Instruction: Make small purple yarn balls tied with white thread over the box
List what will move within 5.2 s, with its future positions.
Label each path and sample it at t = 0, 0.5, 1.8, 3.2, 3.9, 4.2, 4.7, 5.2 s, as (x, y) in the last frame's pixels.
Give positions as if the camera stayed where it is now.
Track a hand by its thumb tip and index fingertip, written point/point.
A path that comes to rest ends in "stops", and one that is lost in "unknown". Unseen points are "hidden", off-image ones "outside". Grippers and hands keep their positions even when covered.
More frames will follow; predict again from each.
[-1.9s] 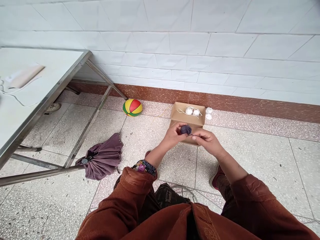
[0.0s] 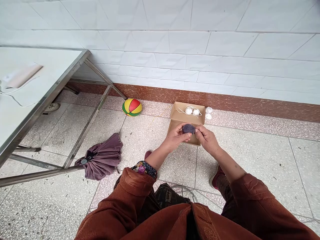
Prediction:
larger purple yarn ball: (188, 129) (187, 130) (191, 137) (186, 132) (185, 131) (195, 141) (185, 133) (185, 130)
left hand: (193, 135)/(191, 124) (191, 132)/(191, 125) (194, 141)/(192, 129) (189, 138)/(187, 129) (187, 137)/(185, 128) (194, 148)/(196, 129) (187, 139)/(187, 129) (188, 134)/(187, 127)
right hand: (195, 130)/(194, 134) (190, 138)/(189, 142) (196, 132)/(195, 135) (191, 139)/(190, 141) (189, 142)/(188, 145) (197, 129)/(197, 132) (192, 138)/(192, 141) (189, 139)/(189, 142)

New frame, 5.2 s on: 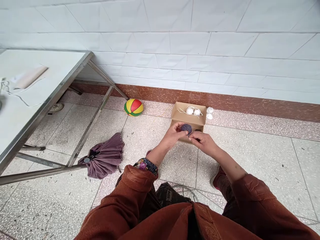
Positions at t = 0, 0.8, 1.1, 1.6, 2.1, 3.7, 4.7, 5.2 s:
larger purple yarn ball: (186, 129) (188, 133) (194, 133) (200, 139) (195, 134) (203, 166) (192, 137) (201, 149)
left hand: (189, 134)/(188, 126) (190, 141)/(190, 130) (193, 140)/(195, 128) (199, 145)/(204, 129) (198, 141)/(199, 130) (205, 177)/(204, 150) (195, 145)/(196, 132) (202, 159)/(205, 134)
right hand: (190, 138)/(190, 141) (193, 138)/(192, 140) (197, 134)/(197, 138) (205, 130)/(203, 133) (202, 136)/(200, 138) (204, 157)/(201, 157) (196, 141)/(194, 143) (203, 137)/(201, 141)

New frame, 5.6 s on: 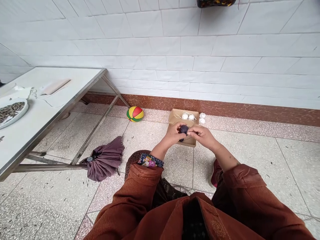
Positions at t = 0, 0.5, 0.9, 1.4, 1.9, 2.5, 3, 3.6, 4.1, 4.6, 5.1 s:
larger purple yarn ball: (183, 130) (180, 127) (180, 136) (180, 129) (186, 138) (186, 132) (191, 140) (187, 136) (180, 129) (181, 127) (191, 140)
left hand: (187, 137)/(187, 126) (182, 131)/(182, 123) (184, 142)/(185, 132) (180, 133)/(180, 125) (189, 143)/(188, 130) (185, 136)/(187, 128) (190, 143)/(191, 128) (189, 141)/(188, 130) (183, 133)/(182, 125) (184, 131)/(182, 122) (190, 143)/(192, 125)
right hand: (187, 134)/(187, 136) (187, 134)/(186, 136) (184, 137)/(183, 139) (185, 134)/(185, 136) (188, 131)/(188, 133) (188, 135)/(187, 137) (190, 129)/(191, 133) (192, 129)/(192, 132) (185, 140)/(185, 142) (185, 133)/(185, 137) (191, 126)/(191, 128)

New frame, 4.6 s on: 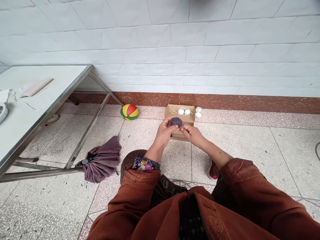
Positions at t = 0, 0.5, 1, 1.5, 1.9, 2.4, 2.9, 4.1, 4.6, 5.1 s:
larger purple yarn ball: (176, 123) (187, 136) (176, 128) (177, 126) (186, 135) (180, 129) (179, 127) (192, 140) (174, 125) (191, 134)
left hand: (178, 127)/(176, 118) (186, 139)/(186, 121) (181, 133)/(179, 124) (180, 130)/(178, 122) (187, 141)/(186, 122) (184, 134)/(182, 124) (181, 131)/(180, 122) (192, 144)/(189, 122) (179, 127)/(176, 121) (192, 138)/(194, 130)
right hand: (181, 129)/(180, 133) (186, 122)/(186, 124) (183, 132)/(182, 134) (180, 134)/(181, 138) (189, 122)/(188, 124) (186, 130)/(185, 132) (181, 134)/(183, 138) (186, 123)/(187, 124) (181, 140)/(182, 142) (188, 125)/(189, 128)

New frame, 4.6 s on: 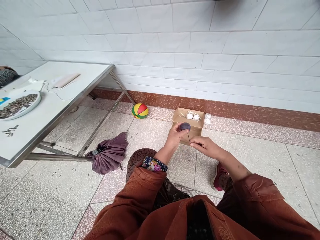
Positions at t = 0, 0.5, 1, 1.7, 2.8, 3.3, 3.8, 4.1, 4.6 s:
larger purple yarn ball: (185, 127) (201, 139) (197, 135) (202, 142) (196, 132) (201, 141) (189, 130) (202, 143) (192, 130)
left hand: (189, 130)/(187, 124) (202, 142)/(204, 135) (197, 137)/(196, 128) (203, 147)/(201, 131) (199, 136)/(196, 127) (204, 145)/(201, 135) (193, 133)/(190, 126) (203, 148)/(203, 129) (196, 134)/(193, 127)
right hand: (191, 143)/(191, 145) (199, 129)/(199, 133) (195, 134)/(194, 136) (201, 134)/(200, 136) (195, 135)/(194, 138) (203, 130)/(203, 133) (195, 145)/(198, 149) (205, 131)/(205, 134) (199, 145)/(199, 148)

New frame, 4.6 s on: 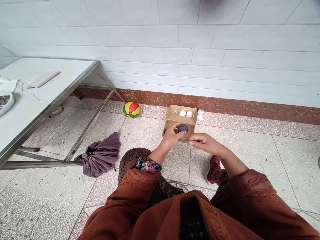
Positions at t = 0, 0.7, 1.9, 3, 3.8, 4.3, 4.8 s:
larger purple yarn ball: (183, 129) (181, 128) (188, 136) (193, 119) (194, 123) (185, 116) (192, 120)
left hand: (187, 132)/(185, 125) (185, 131)/(184, 124) (191, 139)/(188, 125) (192, 119)/(193, 111) (193, 125)/(195, 111) (189, 119)/(187, 114) (193, 121)/(195, 111)
right hand: (189, 143)/(190, 146) (185, 142)/(187, 145) (191, 128)/(190, 130) (193, 114)/(194, 118) (193, 114)/(195, 118) (190, 121)/(191, 124) (193, 115)/(194, 119)

